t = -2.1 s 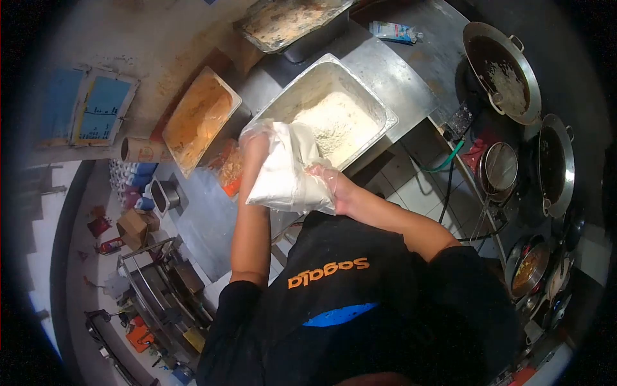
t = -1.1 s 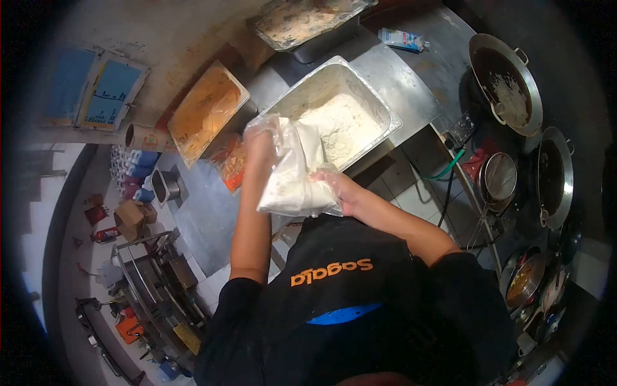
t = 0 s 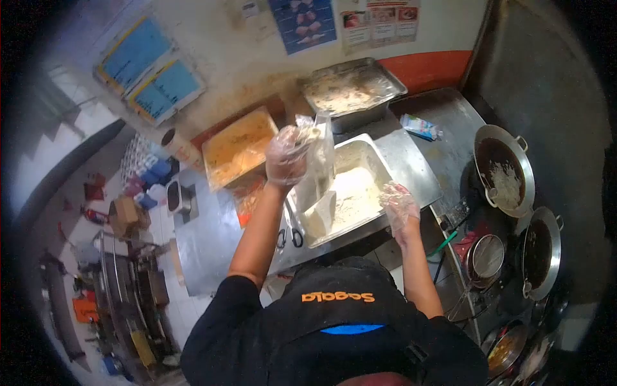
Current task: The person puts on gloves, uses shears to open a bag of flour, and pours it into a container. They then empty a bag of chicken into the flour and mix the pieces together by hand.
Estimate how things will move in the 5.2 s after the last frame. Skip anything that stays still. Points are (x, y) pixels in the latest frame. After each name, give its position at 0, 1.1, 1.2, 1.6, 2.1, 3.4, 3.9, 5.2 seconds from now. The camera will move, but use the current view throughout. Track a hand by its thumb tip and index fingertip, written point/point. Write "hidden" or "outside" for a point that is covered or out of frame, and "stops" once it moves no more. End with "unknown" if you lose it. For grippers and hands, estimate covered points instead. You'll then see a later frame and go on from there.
clear plastic flour bag: (314, 174) (288, 98) (291, 109) stops
batter-stained metal tray: (352, 89) (352, 89) (352, 89) (352, 89) (352, 89) (362, 93) (258, 159) (246, 145)
left hand: (305, 146)/(310, 137) (281, 68)/(280, 66) (288, 82)/(286, 79) (275, 90)/(275, 83) (342, 185)/(337, 176) (279, 244)/(274, 236) (215, 249)/(203, 243) (251, 221)/(248, 217)
right hand: (389, 203)/(396, 184) (405, 215)/(415, 204) (401, 214)/(412, 203) (368, 178)/(377, 163) (335, 154)/(352, 140) (386, 93)/(383, 93) (286, 170)/(291, 165) (252, 195)/(240, 186)

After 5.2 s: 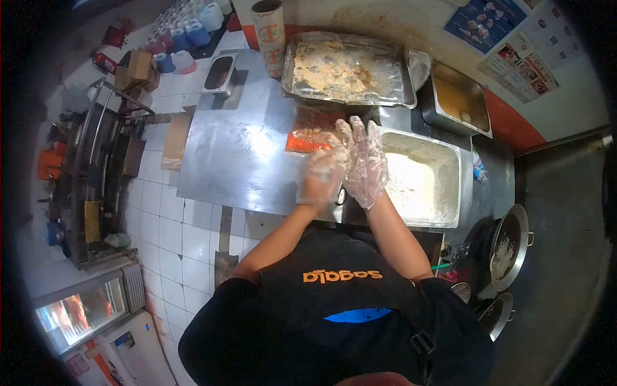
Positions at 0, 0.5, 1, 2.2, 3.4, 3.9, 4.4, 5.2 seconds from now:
orange-stained plastic chicken bag: (310, 132) (319, 132) (354, 132) (459, 177) (245, 145) (165, 167) (391, 138) (470, 191)
marinated chicken pieces: (309, 136) (317, 137) (330, 139) (414, 167) (408, 169) stops
left hand: (334, 165)/(331, 156) (297, 111)/(299, 111) (318, 126)/(317, 115) (417, 147)/(415, 130) (219, 161)/(223, 147) (154, 179)/(160, 162) (381, 107)/(405, 124) (439, 139)/(440, 145)
right hand: (374, 147)/(358, 123) (423, 171)/(403, 154) (419, 187)/(401, 175) (463, 160)/(460, 155) (461, 181)/(454, 168) (410, 164)/(410, 156) (456, 157)/(444, 141) (478, 173)/(479, 171)

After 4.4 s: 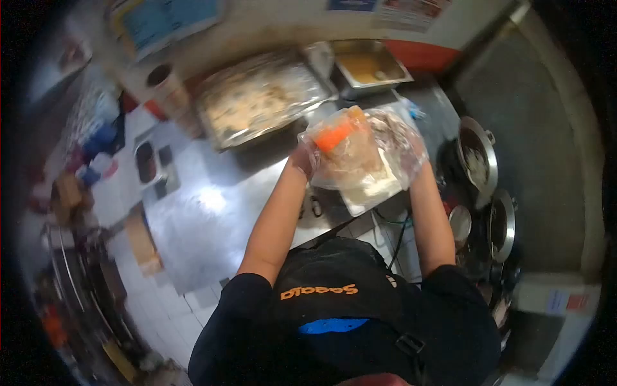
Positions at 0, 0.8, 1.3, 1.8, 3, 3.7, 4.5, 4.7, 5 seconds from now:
orange-stained plastic chicken bag: (345, 148) (396, 146) (385, 136) (203, 215) hidden hidden hidden hidden hidden
left hand: (313, 118)/(341, 121) (374, 113)/(376, 117) (346, 114)/(349, 112) (202, 242)/(200, 232) (186, 238)/(171, 216) (417, 171)/(405, 159) (451, 162)/(434, 149) (449, 165)/(439, 154) (456, 181)/(459, 166)
right hand: (399, 124)/(381, 115) (421, 122)/(420, 119) (423, 112)/(420, 102) (416, 155)/(408, 144) (352, 181)/(337, 158) (420, 204)/(421, 207) (404, 207)/(404, 205) (418, 197)/(414, 194) (467, 153)/(464, 139)

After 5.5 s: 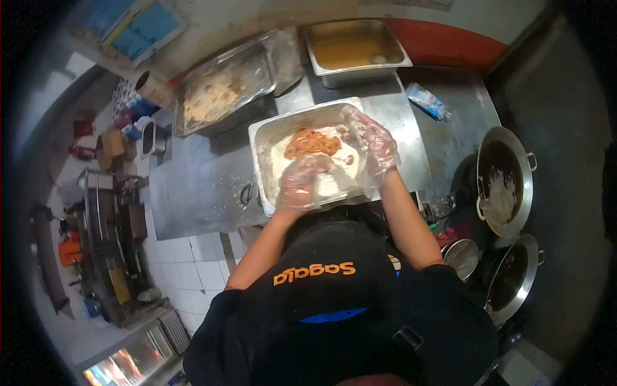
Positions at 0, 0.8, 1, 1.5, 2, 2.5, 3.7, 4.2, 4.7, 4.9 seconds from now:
marinated chicken pieces: (311, 144) (309, 152) (317, 156) (316, 170) (314, 167) (310, 167) (309, 159) (314, 166) (311, 156) (310, 153)
left hand: (320, 174)/(322, 160) (289, 156)/(289, 149) (293, 153)/(293, 151) (293, 160)/(295, 158) (297, 167)/(301, 150) (299, 158)/(298, 149) (303, 165)/(295, 152) (297, 181)/(291, 161) (297, 165)/(291, 155) (296, 161)/(292, 154)
right hand: (359, 123)/(350, 112) (320, 154)/(318, 138) (333, 146)/(334, 136) (320, 152)/(328, 152) (325, 159)/(330, 142) (307, 156)/(315, 147) (311, 169)/(317, 143) (331, 181)/(329, 168) (323, 160)/(324, 148) (324, 160)/(328, 144)

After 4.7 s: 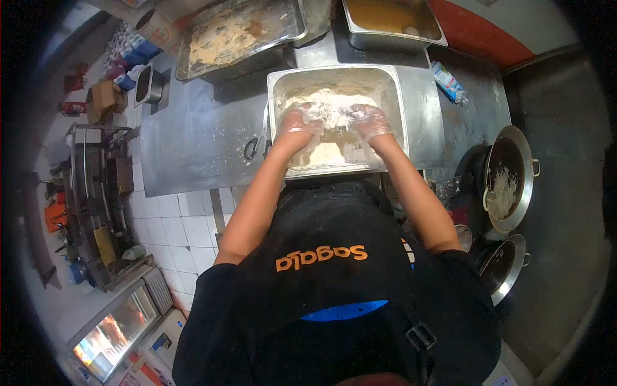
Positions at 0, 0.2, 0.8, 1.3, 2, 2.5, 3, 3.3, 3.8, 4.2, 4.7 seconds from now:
marinated chicken pieces: (333, 115) (335, 112) (332, 118) (326, 121) (317, 124) (314, 124) (330, 122) (325, 127) (333, 119) stops
left hand: (319, 122)/(311, 111) (322, 118)/(316, 110) (315, 116)/(306, 116) (308, 141)/(307, 135) (305, 115)/(306, 107) (306, 121)/(304, 118) (320, 114)/(313, 112) (318, 115)/(317, 109) (327, 104)/(324, 104) (314, 105)/(313, 104) (328, 112)/(325, 110)
right hand: (349, 122)/(351, 109) (351, 122)/(356, 105) (352, 122)/(356, 103) (326, 125)/(329, 121) (322, 120)/(326, 112) (313, 116)/(317, 111) (344, 101)/(341, 92) (332, 113)/(331, 106) (349, 104)/(352, 99) (348, 101)/(350, 101) (341, 105)/(344, 101)

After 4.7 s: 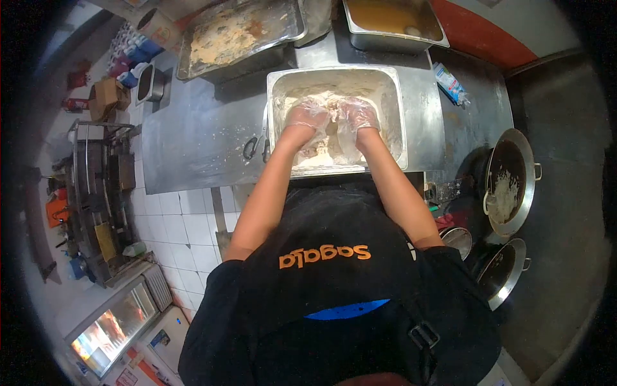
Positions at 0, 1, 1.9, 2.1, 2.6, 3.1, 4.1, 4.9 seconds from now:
marinated chicken pieces: (328, 124) (320, 124) (328, 120) (333, 114) (333, 114) (330, 114) (330, 126) (331, 107)
left hand: (326, 113)/(324, 111) (299, 113)/(296, 101) (314, 105)/(323, 102) (320, 99)/(326, 95) (324, 94)/(325, 86) (312, 120)/(306, 109) (328, 135)/(329, 135) (320, 120)/(320, 106)
right hand: (339, 106)/(343, 102) (357, 103)/(355, 88) (353, 112)/(357, 94) (350, 132)/(347, 117) (336, 144)/(335, 132) (353, 141)/(344, 132) (333, 134)/(330, 133) (350, 123)/(357, 106)

